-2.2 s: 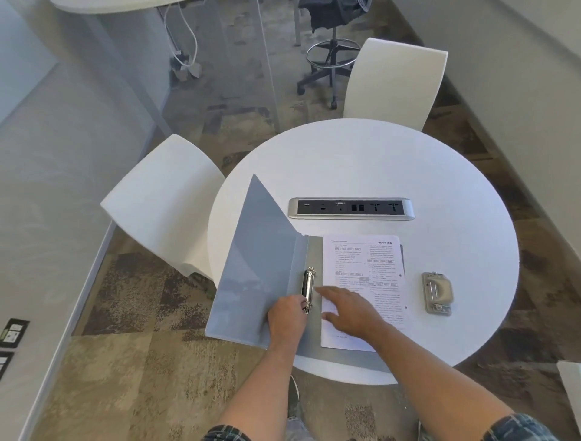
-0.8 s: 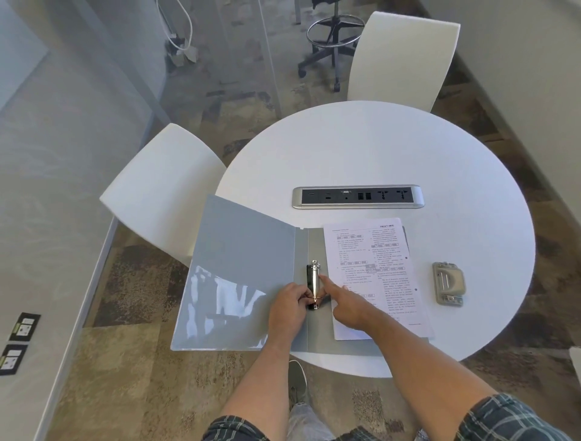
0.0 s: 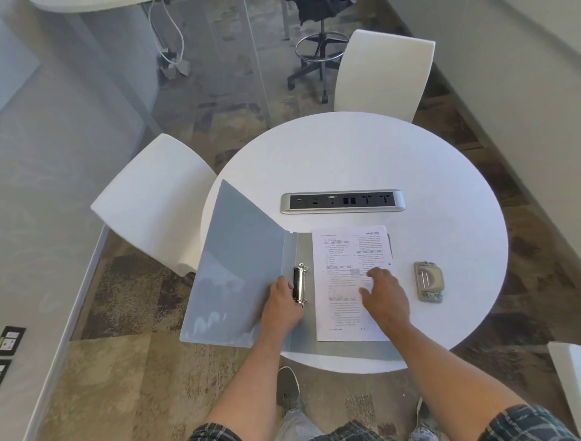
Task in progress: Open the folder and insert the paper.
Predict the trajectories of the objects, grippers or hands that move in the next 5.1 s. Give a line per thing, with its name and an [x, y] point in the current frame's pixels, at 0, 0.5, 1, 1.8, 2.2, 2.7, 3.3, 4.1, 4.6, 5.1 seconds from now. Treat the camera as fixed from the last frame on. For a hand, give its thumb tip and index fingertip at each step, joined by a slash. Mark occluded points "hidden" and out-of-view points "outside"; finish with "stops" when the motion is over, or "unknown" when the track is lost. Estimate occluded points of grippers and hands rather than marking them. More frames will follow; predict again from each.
printed paper sheets: [354, 282] [354, 282] [354, 280] [307, 274] [288, 254] [321, 272] [341, 293] [343, 288] stops
left hand: [297, 303]/[292, 290] [307, 312]/[292, 293] [310, 312]/[293, 292] [281, 254]/[278, 247] [277, 246]/[277, 228] [344, 255]/[340, 257] [296, 284]/[291, 286] [299, 272]/[301, 268] [303, 301]/[305, 300] [305, 301]/[300, 298]
right hand: [363, 290]/[369, 276] [374, 305]/[407, 299] [386, 292]/[393, 292] [337, 284]/[341, 286] [297, 277]/[299, 252] [338, 276]/[331, 263] [372, 300]/[367, 288] [370, 294]/[372, 292] [370, 293]/[374, 293] [373, 297]/[381, 301]

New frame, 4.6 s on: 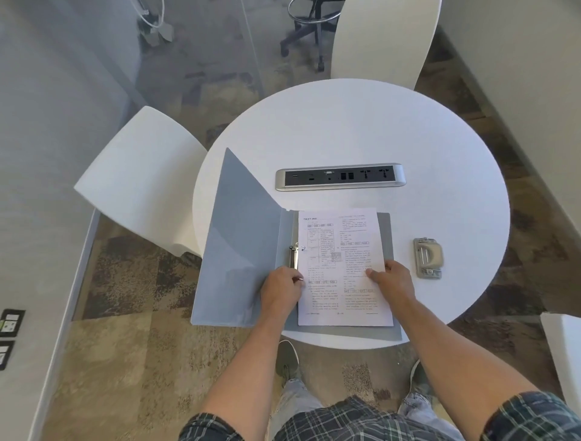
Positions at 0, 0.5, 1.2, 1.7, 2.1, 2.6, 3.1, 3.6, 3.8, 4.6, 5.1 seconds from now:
gray ring binder folder: [285, 259] [284, 262] [282, 265] [280, 267] [279, 268] [281, 267] [281, 267] [289, 266] [288, 265] [299, 287] [299, 287]
printed paper sheets: [342, 266] [343, 268] [341, 270] [343, 270] [343, 271] [343, 271] [343, 272] [344, 273] [343, 273] [332, 274] [305, 271]
left hand: [301, 280]/[302, 279] [302, 280]/[297, 277] [286, 282]/[292, 278] [286, 281]/[291, 281] [284, 283]/[291, 285] [289, 288]/[294, 289] [292, 289]/[298, 291] [314, 296]/[310, 278] [313, 303]/[311, 281] [328, 248]/[315, 241] [248, 232]/[243, 191]
right hand: [369, 271]/[372, 270] [372, 274]/[380, 278] [323, 292]/[337, 252] [302, 299]/[302, 269] [302, 314]/[303, 274] [296, 324]/[302, 273] [296, 318]/[299, 275] [369, 288]/[390, 279] [371, 287]/[389, 278] [321, 273]/[313, 261] [353, 293]/[386, 277]

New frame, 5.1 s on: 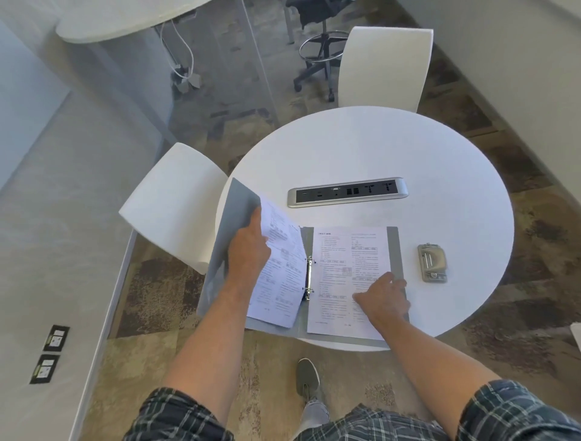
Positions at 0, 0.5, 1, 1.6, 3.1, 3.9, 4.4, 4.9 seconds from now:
gray ring binder folder: [307, 277] [307, 277] [307, 277] [307, 277] [307, 277] [307, 277] [298, 269] [298, 272]
printed paper sheets: [313, 275] [310, 277] [310, 276] [278, 275] [274, 273] [346, 273] [358, 282] [353, 280]
left hand: [261, 240]/[256, 206] [242, 259]/[239, 229] [235, 264]/[235, 238] [242, 255]/[245, 249] [248, 258]/[241, 269] [355, 269]/[350, 265] [316, 291]/[309, 284] [310, 291]/[311, 289]
right hand: [360, 297]/[392, 281] [368, 300]/[388, 289] [367, 300]/[392, 290] [303, 274]/[306, 281] [314, 294]/[311, 285] [363, 250]/[347, 254] [382, 276]/[385, 281] [350, 285]/[350, 259]

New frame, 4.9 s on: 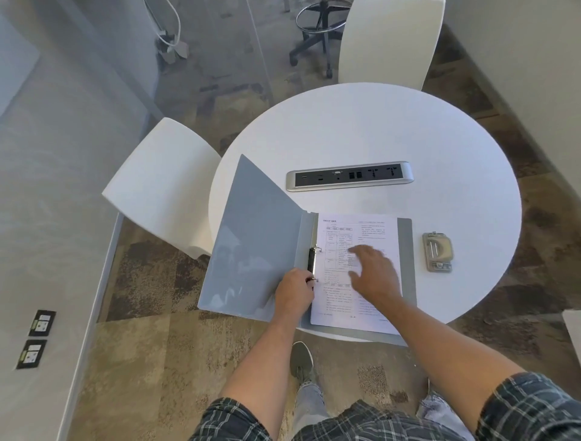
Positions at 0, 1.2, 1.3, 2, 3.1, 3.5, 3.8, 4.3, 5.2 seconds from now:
left hand: [311, 280]/[312, 278] [312, 270]/[308, 267] [320, 269]/[313, 270] [310, 278]/[312, 283] [315, 278]/[312, 276] [315, 283]/[316, 256] [314, 283]/[316, 263] [305, 279]/[307, 283] [306, 249]/[305, 236]
right hand: [353, 274]/[353, 248] [329, 306]/[321, 263] [330, 307]/[323, 261] [314, 287]/[321, 269] [314, 281]/[322, 253] [314, 284]/[324, 240] [313, 286]/[321, 242] [310, 282]/[321, 242] [320, 286]/[320, 248]

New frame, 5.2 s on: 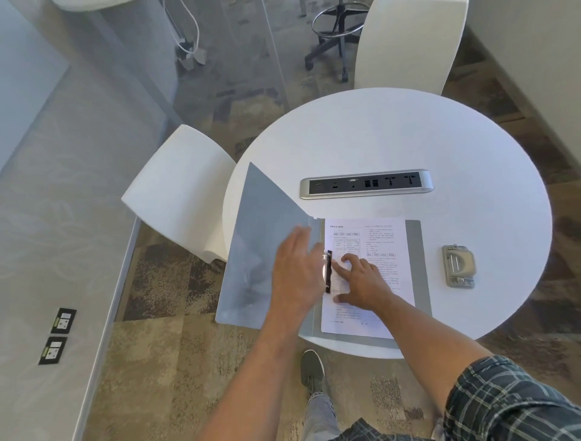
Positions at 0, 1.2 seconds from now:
gray ring binder folder: [313, 268] [376, 276]
left hand: [320, 262]/[319, 248] [357, 317]/[348, 264]
right hand: [334, 297]/[334, 258] [416, 284]/[435, 253]

